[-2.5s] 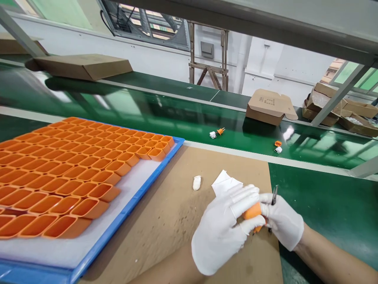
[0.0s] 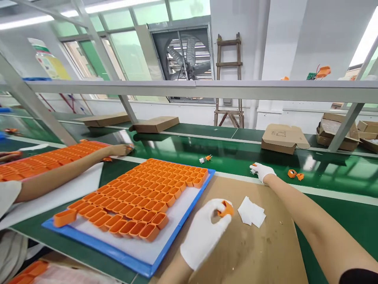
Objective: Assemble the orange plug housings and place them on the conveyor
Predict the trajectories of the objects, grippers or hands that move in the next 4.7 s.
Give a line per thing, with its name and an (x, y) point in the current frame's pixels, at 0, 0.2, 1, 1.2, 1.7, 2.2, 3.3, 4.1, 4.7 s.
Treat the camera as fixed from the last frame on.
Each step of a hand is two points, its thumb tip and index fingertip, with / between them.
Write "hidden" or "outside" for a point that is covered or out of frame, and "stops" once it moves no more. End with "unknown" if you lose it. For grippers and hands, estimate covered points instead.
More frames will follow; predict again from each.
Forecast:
orange housing shell: (226, 209) (235, 209) (269, 240) (269, 241) (272, 242) (272, 241) (271, 247) (264, 220) (273, 228)
orange plug cap with white-wrapped circuit board: (253, 170) (256, 176) (284, 234) (284, 231) (285, 234) (283, 232) (291, 240) (289, 235) (300, 229)
metal tweezers: hidden hidden (298, 243) (298, 243) (298, 240) (291, 256) (310, 250) (308, 250) (318, 247)
left hand: (228, 215)/(223, 216) (245, 213)/(240, 216) (279, 221)/(281, 238) (278, 221)/(280, 239) (283, 224)/(285, 235) (280, 224)/(280, 238) (281, 224)/(285, 250) (276, 233)/(265, 214) (274, 235)/(278, 219)

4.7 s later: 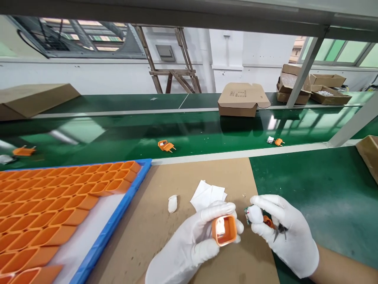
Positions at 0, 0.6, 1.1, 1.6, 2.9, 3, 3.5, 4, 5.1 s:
orange housing shell: (224, 230) (219, 225) (231, 229) (232, 231) (235, 232) (236, 228) (232, 219) (240, 248) (244, 245)
orange plug cap with white-wrapped circuit board: (259, 217) (255, 224) (254, 227) (251, 229) (250, 226) (250, 225) (246, 215) (259, 254) hidden
metal tweezers: (279, 231) (280, 236) (280, 240) (278, 244) (259, 254) (258, 255) (264, 239) (271, 223) (260, 226)
left hand: (226, 240)/(233, 210) (228, 226)/(227, 213) (233, 229)/(239, 217) (236, 233)/(242, 220) (240, 233)/(246, 219) (241, 233)/(245, 215) (237, 225)/(238, 210) (249, 252)/(251, 232) (252, 250)/(249, 224)
right hand: (257, 216)/(252, 200) (254, 226)/(253, 210) (249, 230)/(247, 214) (247, 232)/(239, 228) unknown

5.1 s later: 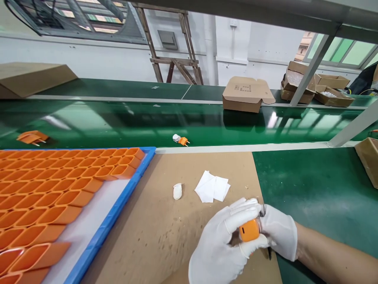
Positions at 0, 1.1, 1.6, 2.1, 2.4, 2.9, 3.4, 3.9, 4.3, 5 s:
orange housing shell: (249, 230) (242, 211) (242, 214) (234, 210) (237, 212) (238, 216) (239, 218) (242, 216) (240, 211) (243, 217)
orange plug cap with white-wrapped circuit board: hidden (261, 208) (260, 205) (266, 204) (262, 213) (255, 216) (254, 218) (258, 217) (256, 216) (255, 224)
metal tweezers: (264, 215) (279, 217) (280, 217) (292, 217) (290, 231) (283, 241) (283, 247) (269, 251) (271, 239) (274, 223)
left hand: (255, 236)/(255, 212) (249, 221)/(251, 208) (250, 227)/(254, 214) (235, 215)/(237, 198) (239, 218)/(242, 201) (242, 221)/(245, 205) (240, 219)/(248, 205) (244, 223)/(250, 206) (240, 218)/(246, 199) (243, 220)/(248, 204)
right hand: (243, 219)/(242, 229) (252, 215)/(245, 198) (259, 207)/(250, 198) (263, 210)/(264, 194) (261, 217)/(261, 199) (256, 216)/(241, 211) (259, 216)/(242, 218) (268, 217)/(251, 216) (261, 202)/(250, 189) (258, 217)/(256, 232)

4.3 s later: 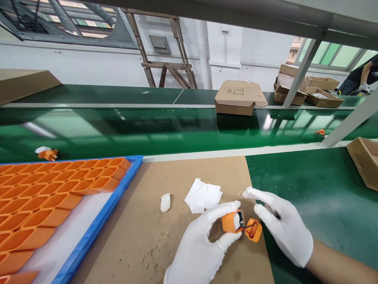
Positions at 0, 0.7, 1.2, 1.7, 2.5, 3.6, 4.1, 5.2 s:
orange housing shell: (232, 222) (234, 228) (236, 227) (230, 223) (233, 224) (238, 240) (238, 243) (240, 237)
orange plug cap with white-wrapped circuit board: (248, 226) (247, 235) (252, 229) (246, 225) (241, 223) (260, 253) (251, 270) (255, 251)
metal tweezers: (264, 252) (267, 233) (269, 250) (270, 247) (264, 258) (271, 220) (256, 225) (267, 215)
left hand: (232, 229)/(238, 208) (235, 232)/(240, 213) (236, 230)/(239, 211) (229, 228)/(232, 210) (236, 229)/(235, 212) (242, 244)/(246, 223) (245, 249)/(246, 218) (237, 234)/(244, 221)
right hand: (253, 211)/(242, 197) (250, 227)/(249, 244) (254, 219)/(251, 228) (251, 222)/(241, 216) (259, 225)/(247, 232) (246, 245)/(248, 252) (235, 253)/(242, 249) (243, 238)/(250, 241)

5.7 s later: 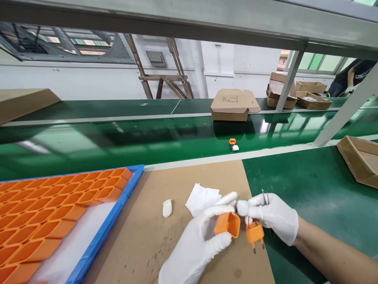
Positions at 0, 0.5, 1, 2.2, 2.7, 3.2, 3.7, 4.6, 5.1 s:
orange housing shell: (227, 225) (226, 216) (222, 223) (228, 223) (230, 228) (233, 227) (212, 212) (215, 220) (217, 219)
orange plug cap with white-wrapped circuit board: (250, 222) (242, 213) (250, 211) (253, 219) (246, 225) (243, 225) (219, 208) (230, 222) (228, 230)
metal tweezers: (265, 199) (268, 223) (268, 213) (270, 235) (262, 242) (251, 245) (229, 240) (238, 194) (231, 196)
left hand: (233, 229)/(234, 213) (232, 219)/(240, 211) (228, 237)/(226, 213) (233, 234)/(232, 213) (235, 236)/(238, 214) (237, 236)/(239, 217) (223, 216)/(214, 205) (225, 226)/(218, 212) (224, 222)/(215, 197)
right hand: (241, 210)/(248, 225) (248, 216)/(237, 199) (245, 211)/(237, 203) (257, 218)/(246, 208) (256, 215)/(244, 216) (261, 217)/(251, 226) (233, 218)/(219, 211) (223, 220)/(210, 226) unknown

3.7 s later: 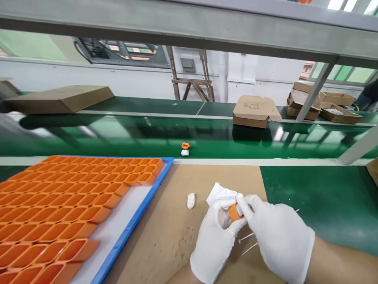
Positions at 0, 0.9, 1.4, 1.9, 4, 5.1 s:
orange housing shell: (234, 212) (238, 220) (238, 220) (235, 221) (232, 209) (234, 225)
orange plug cap with white-wrapped circuit board: (240, 209) (252, 225) (248, 232) (243, 232) (244, 214) (244, 240)
metal tweezers: (249, 242) (261, 199) (254, 200) (246, 201) (240, 201) (241, 214)
left hand: (244, 218)/(236, 206) (246, 227)/(242, 212) (243, 224)/(238, 198) (245, 223)/(238, 202) (240, 216)/(239, 198) (239, 242)/(246, 233)
right hand: (253, 222)/(240, 212) (246, 221)/(234, 224) unknown

